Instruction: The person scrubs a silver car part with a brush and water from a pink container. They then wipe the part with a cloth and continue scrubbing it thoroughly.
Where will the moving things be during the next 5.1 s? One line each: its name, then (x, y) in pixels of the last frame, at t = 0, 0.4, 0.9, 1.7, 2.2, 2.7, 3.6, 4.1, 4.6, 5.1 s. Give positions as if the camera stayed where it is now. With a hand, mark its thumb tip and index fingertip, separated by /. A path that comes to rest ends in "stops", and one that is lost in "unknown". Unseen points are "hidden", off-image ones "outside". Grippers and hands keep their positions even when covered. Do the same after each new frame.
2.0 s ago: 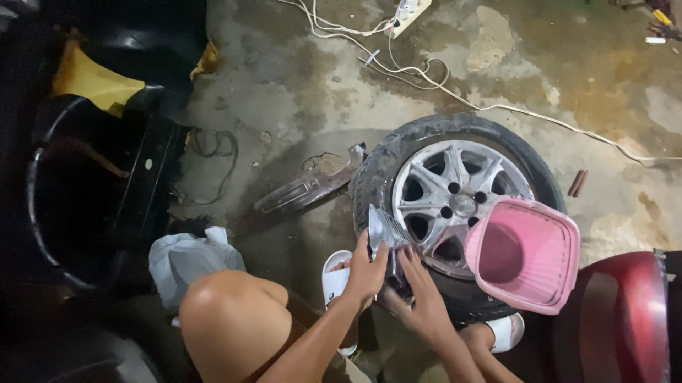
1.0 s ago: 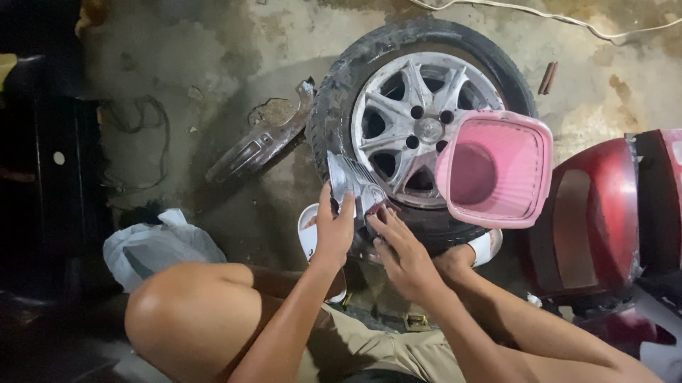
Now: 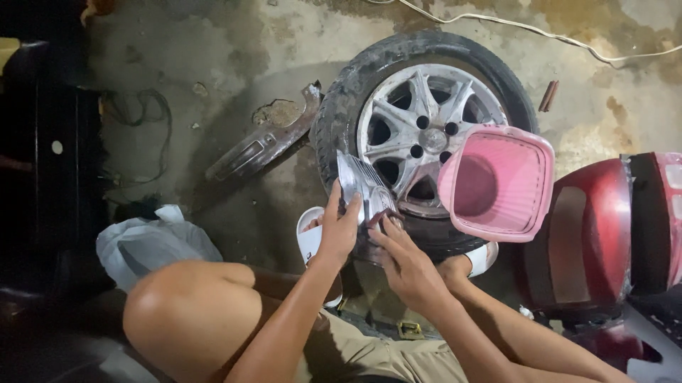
dark red sandpaper sheet: (382, 222) (380, 224) (382, 220) (387, 226) (378, 197) (377, 207) (385, 222) (378, 217) (388, 207) (398, 223)
left hand: (357, 195)/(330, 181) (354, 193)/(333, 181) (348, 196)/(329, 187) (348, 195)/(336, 184) (353, 195)/(338, 185) (353, 195)/(338, 183) (352, 195)/(337, 182) (355, 197)/(340, 183) (366, 193)/(348, 180) (371, 198)/(351, 184)
right hand: (381, 252)/(367, 230) (379, 253)/(365, 230) (379, 241)/(366, 224) (397, 245)/(388, 224) (374, 216)/(365, 200) (378, 228)/(367, 215) (387, 249)/(376, 231) (378, 240)/(364, 226) (377, 230)/(374, 209) (385, 248)/(382, 223)

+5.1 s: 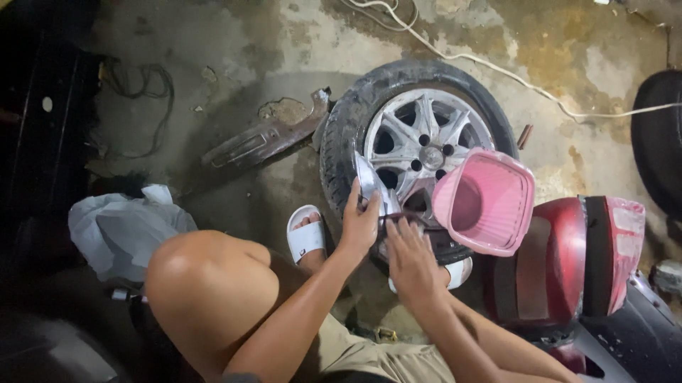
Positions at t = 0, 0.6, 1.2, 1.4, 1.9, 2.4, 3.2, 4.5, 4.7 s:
silver finned car part: (375, 198) (379, 207) (371, 199) (377, 201) (379, 208) (375, 201) (389, 213) (359, 216) (358, 216)
dark red sandpaper sheet: (403, 223) (431, 239) (400, 200) (401, 229) (404, 252) (398, 222) (413, 244) (387, 200) (391, 223)
left hand: (378, 198)/(357, 184) (373, 192)/(354, 179) (371, 197)/(352, 183) (373, 195)/(352, 179) (372, 195)/(353, 181) (377, 197)/(351, 179) (383, 192)/(361, 177) (366, 212)/(329, 195) (358, 212)/(325, 195)
right hand: (389, 245)/(388, 222) (431, 259)/(425, 238) (383, 219)/(381, 199) (387, 251)/(385, 230) (401, 275)/(398, 253) (377, 246)/(377, 232) (410, 252)/(409, 240) (383, 209)/(379, 197) (384, 239)/(381, 225)

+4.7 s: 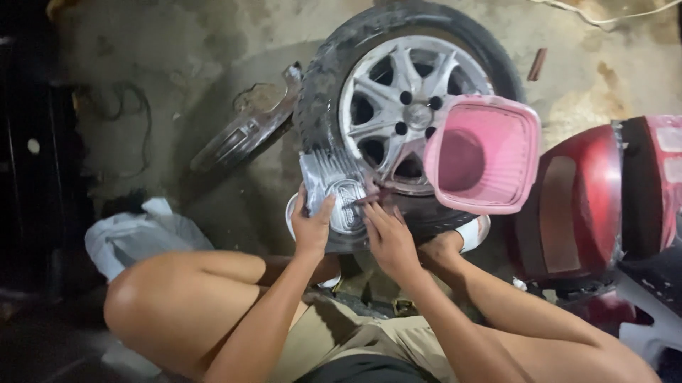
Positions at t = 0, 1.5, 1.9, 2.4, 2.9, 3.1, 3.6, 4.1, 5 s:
silver finned car part: (339, 199) (344, 188) stops
dark red sandpaper sheet: (372, 201) (371, 207) (372, 209) (376, 211) (408, 227) (405, 230) (404, 228) (377, 195) (375, 207)
left hand: (335, 195)/(302, 183) (327, 184)/(308, 177) (329, 180)/(309, 173) (327, 180)/(313, 172) (336, 179)/(313, 174) stops
right hand: (366, 219)/(363, 205) (360, 231)/(359, 214) (364, 235)/(363, 218) (372, 237)/(367, 223) (421, 212)/(413, 202) (410, 222)/(406, 208) (405, 227)/(404, 205) (377, 216)/(364, 192) (381, 236)/(365, 207)

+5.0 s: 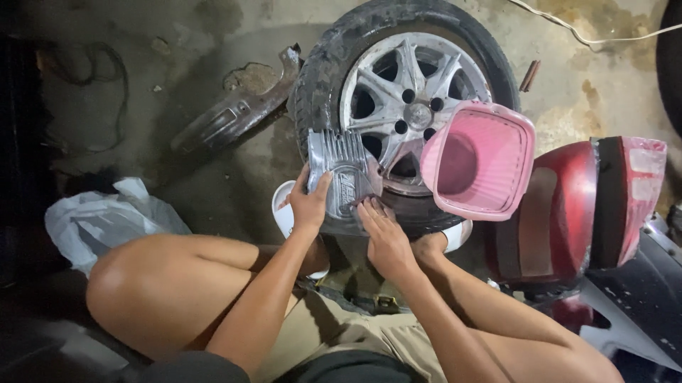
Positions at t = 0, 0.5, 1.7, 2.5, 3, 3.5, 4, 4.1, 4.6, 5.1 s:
dark red sandpaper sheet: (369, 204) (369, 202) (355, 171) (343, 175) (355, 204) (358, 187) (367, 207) (367, 205) (366, 191) (368, 176)
left hand: (331, 171)/(307, 164) (325, 169)/(307, 163) (315, 168)/(308, 163) (314, 170)/(310, 165) (316, 169)/(309, 165) (318, 166)/(313, 162) (314, 167)/(309, 163) (317, 168)/(311, 164) stops
right hand: (373, 233)/(359, 204) (373, 229)/(358, 202) (351, 186)/(345, 173) (333, 193)/(332, 181) (343, 225)/(342, 215) (342, 210)/(338, 186) (357, 232)/(354, 205) (356, 229)/(354, 203) (354, 209)/(352, 191) (358, 187)/(354, 169)

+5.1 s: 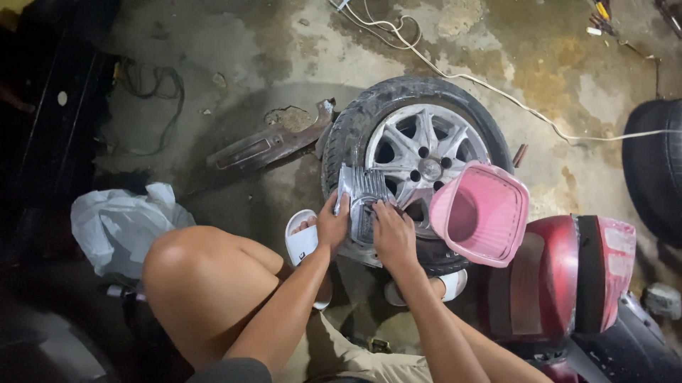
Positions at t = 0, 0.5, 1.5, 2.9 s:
dark red sandpaper sheet: (386, 209) (381, 243) (373, 245) (367, 201)
right hand: (375, 217)/(374, 201) (373, 266)/(372, 241) (376, 261)/(369, 251) (370, 217)/(364, 206)

